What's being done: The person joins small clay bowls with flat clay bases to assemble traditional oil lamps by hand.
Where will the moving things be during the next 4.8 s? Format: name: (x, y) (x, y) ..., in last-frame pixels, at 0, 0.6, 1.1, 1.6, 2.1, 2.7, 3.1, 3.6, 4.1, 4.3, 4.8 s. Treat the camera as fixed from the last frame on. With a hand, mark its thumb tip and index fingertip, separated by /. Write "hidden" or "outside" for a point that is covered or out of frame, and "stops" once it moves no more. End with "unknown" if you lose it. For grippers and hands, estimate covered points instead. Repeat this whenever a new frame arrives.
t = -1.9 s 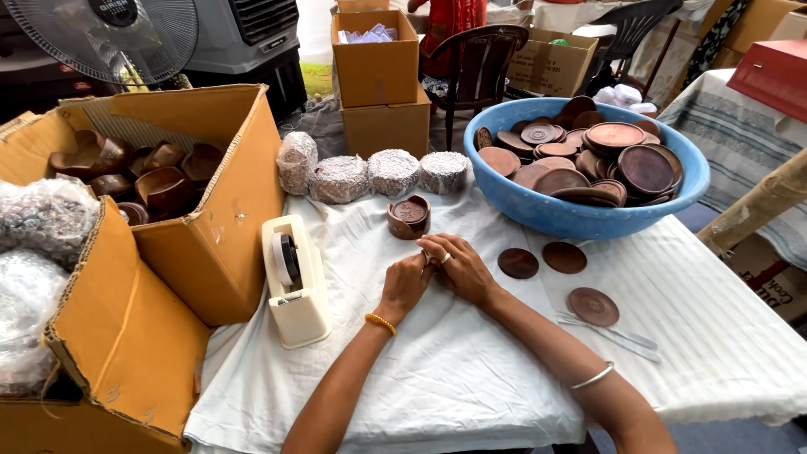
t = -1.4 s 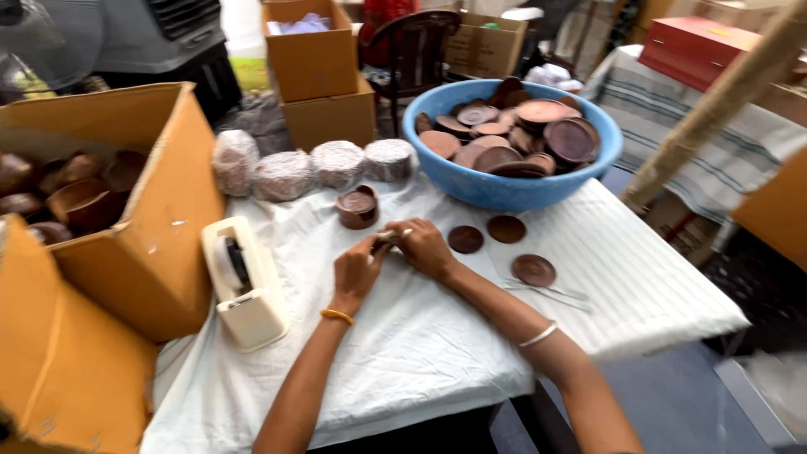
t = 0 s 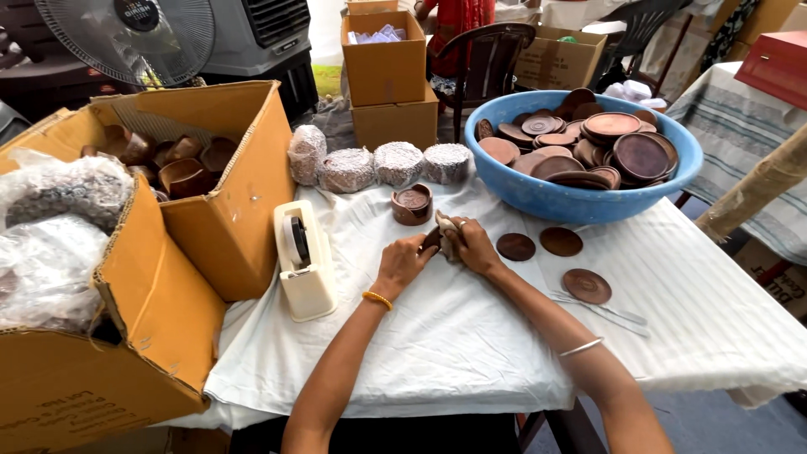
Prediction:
dark brown round disc: (431, 240) (429, 247) (425, 247) (424, 238) (416, 245) (425, 238) (418, 245) (426, 239) (416, 247) stops
small beige rag: (448, 236) (437, 233) (428, 230) (438, 237) (426, 240) (440, 248) (414, 233) (442, 248) (413, 232) (432, 248) (415, 238)
left hand: (435, 248)/(424, 245) (432, 247)/(424, 240) (429, 245)/(420, 245) (427, 245)/(423, 235) (421, 244)/(416, 245) (422, 247)/(415, 235) (421, 248)/(415, 247) (421, 247)/(415, 241) (422, 251)/(415, 248) (423, 251)/(417, 243) (420, 250)/(409, 258)
right hand: (446, 230)/(445, 220) (440, 241)/(430, 215) (437, 242)/(424, 219) (443, 230)/(428, 217) (432, 248)/(415, 220) (444, 232)/(440, 227) (428, 249)/(417, 225) (442, 239)/(436, 224) (427, 251)/(411, 225) (437, 240)/(427, 222) (432, 250)/(415, 228)

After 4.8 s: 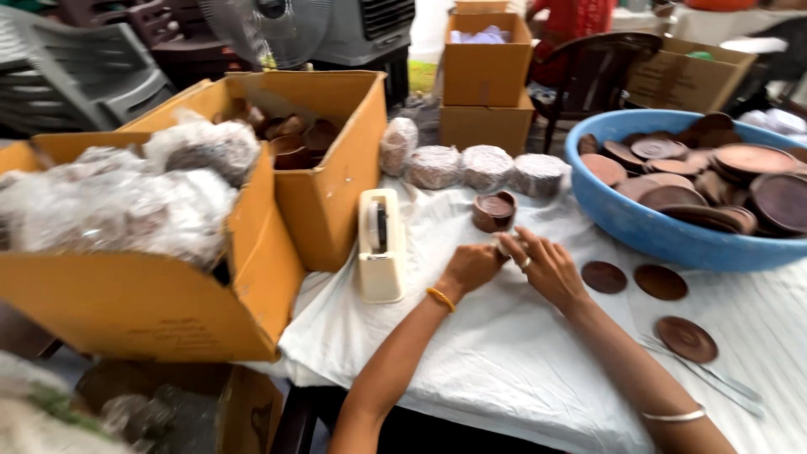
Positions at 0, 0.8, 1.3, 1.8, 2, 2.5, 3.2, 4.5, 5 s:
dark brown round disc: (502, 253) (503, 253) (511, 249) (505, 254) (508, 247) (513, 243) (517, 246) (512, 250) (509, 252)
small beige rag: (504, 242) (511, 246) (528, 255) (510, 242) (522, 255) (531, 245) (538, 248) (527, 252) (520, 254)
left hand: (504, 255)/(491, 262) (509, 251)/(502, 250) (512, 257)/(510, 241) (505, 246)/(507, 237) (508, 248)/(511, 237) (512, 248)/(511, 239) (513, 249)/(511, 240) stops
right hand: (520, 258)/(508, 232) (518, 258)/(518, 229) (539, 252)/(533, 236) (517, 262)/(509, 232) (527, 251)/(522, 228) (540, 247)/(537, 225) (552, 246)/(549, 235) (535, 251)/(531, 227) (524, 255)/(520, 230)

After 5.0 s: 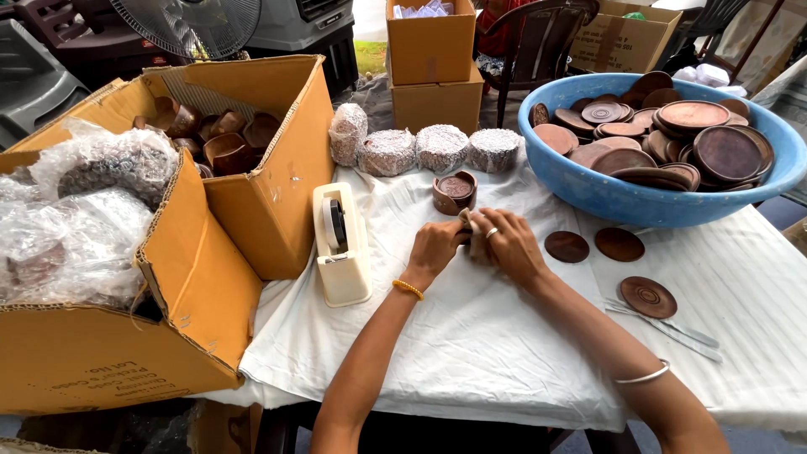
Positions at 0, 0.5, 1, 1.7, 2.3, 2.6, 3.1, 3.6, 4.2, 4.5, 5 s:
dark brown round disc: (465, 235) (467, 233) (470, 232) (469, 227) (452, 211) (449, 212) (462, 235) (462, 217) (470, 222) (459, 221) (466, 224)
small beige rag: (477, 236) (479, 233) (484, 238) (483, 241) (600, 246) (760, 246) (470, 232) (460, 235) (466, 236) (474, 214) (480, 218)
left hand: (470, 233)/(467, 229) (470, 234)/(466, 229) (471, 233)/(469, 225) (467, 203)/(472, 190) (427, 197)/(469, 191) (423, 196)/(469, 193) (453, 209)/(479, 215) (438, 206)/(470, 200) (444, 207)/(479, 203) (422, 205)/(460, 195) (431, 207)/(467, 197)
right hand: (481, 236)/(473, 211) (486, 234)/(476, 209) (489, 233)/(485, 213) (490, 235)/(489, 210) (503, 250)/(500, 218) (519, 233)/(520, 206) (470, 227)/(461, 217) (462, 254)/(451, 231) (466, 250)/(455, 230) (478, 224)/(473, 200) (485, 222)/(475, 208)

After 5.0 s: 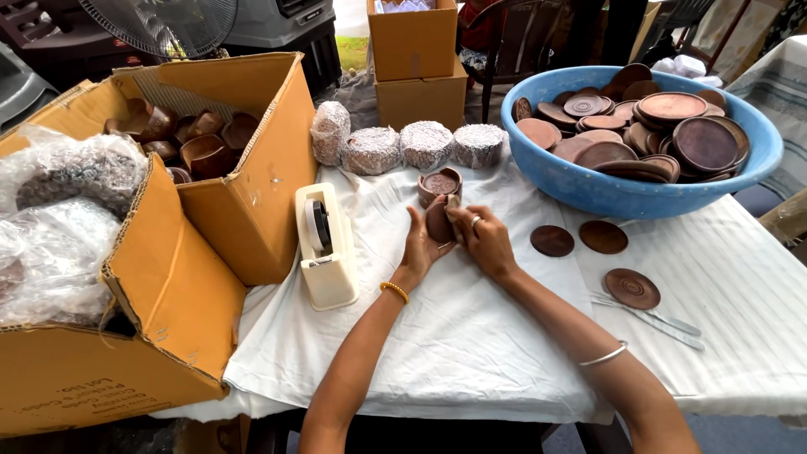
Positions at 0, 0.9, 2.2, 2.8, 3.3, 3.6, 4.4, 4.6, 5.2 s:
small beige rag: (455, 217) (459, 219) (464, 210) (458, 212) (452, 209) (474, 226) (466, 219) (475, 225) (472, 229)
left hand: (406, 207)/(443, 196) (422, 210)/(456, 201) (447, 219)/(455, 209) (452, 224)/(452, 219) (448, 225)/(450, 217) (451, 225)/(451, 215) (452, 231)/(450, 222) stops
right hand: (460, 221)/(451, 207) (457, 220)/(454, 204) (466, 213)/(461, 198) (464, 217)/(458, 194) (462, 221)/(446, 199) (475, 212)/(468, 205) (471, 213)/(462, 200) (476, 213)/(469, 208) (472, 220)/(465, 208)

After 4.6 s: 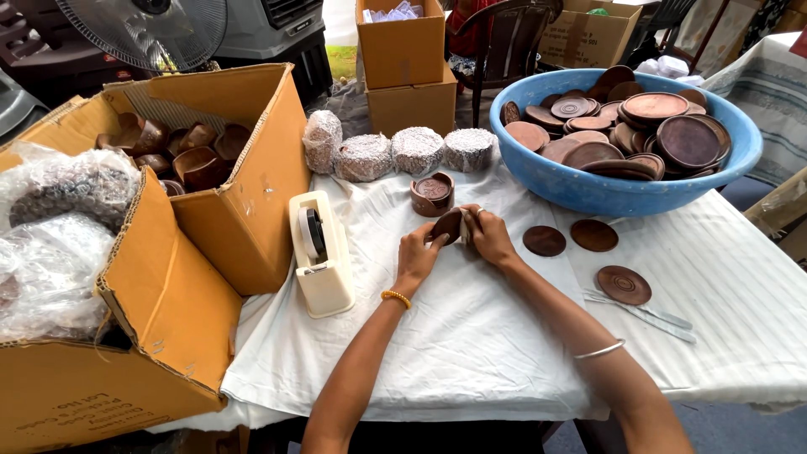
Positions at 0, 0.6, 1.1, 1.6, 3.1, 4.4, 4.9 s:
small beige rag: (465, 228) (463, 232) (431, 221) (462, 229) (438, 220) (460, 219) (439, 225)
left hand: (447, 236)/(441, 227) (449, 236)/(443, 229) (443, 242)/(441, 241) (452, 240)/(443, 230) (449, 243)/(445, 236) (447, 238)/(443, 224) (429, 226)/(433, 219)
right hand: (466, 216)/(459, 211) (462, 223)/(456, 211) (444, 237)/(428, 216) (460, 218)/(453, 214) (448, 228)/(436, 206) (465, 224)/(457, 202) (443, 241)/(434, 216)

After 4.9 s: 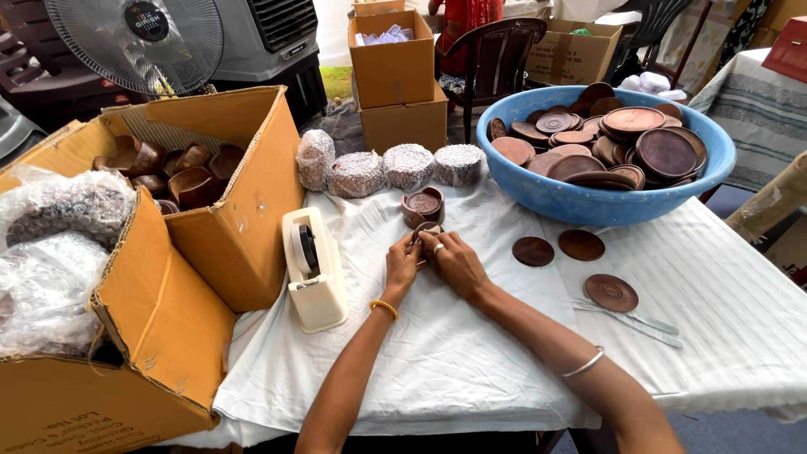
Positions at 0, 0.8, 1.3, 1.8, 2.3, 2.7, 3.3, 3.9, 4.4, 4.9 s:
left hand: (421, 238)/(425, 231) (415, 235)/(423, 231) (415, 233)/(424, 233) (409, 231)/(420, 229) (419, 235)/(424, 231) (424, 239)/(427, 235) (416, 229)/(427, 226) (399, 226)/(428, 224) stops
right hand: (435, 252)/(425, 228) (436, 241)/(430, 225) (439, 239)/(436, 220) (437, 242)/(436, 226) (440, 238)/(436, 217) (439, 235)/(433, 214) (429, 242)/(423, 225) (422, 246)/(418, 232) (421, 256)/(416, 241) (426, 251)/(424, 236)

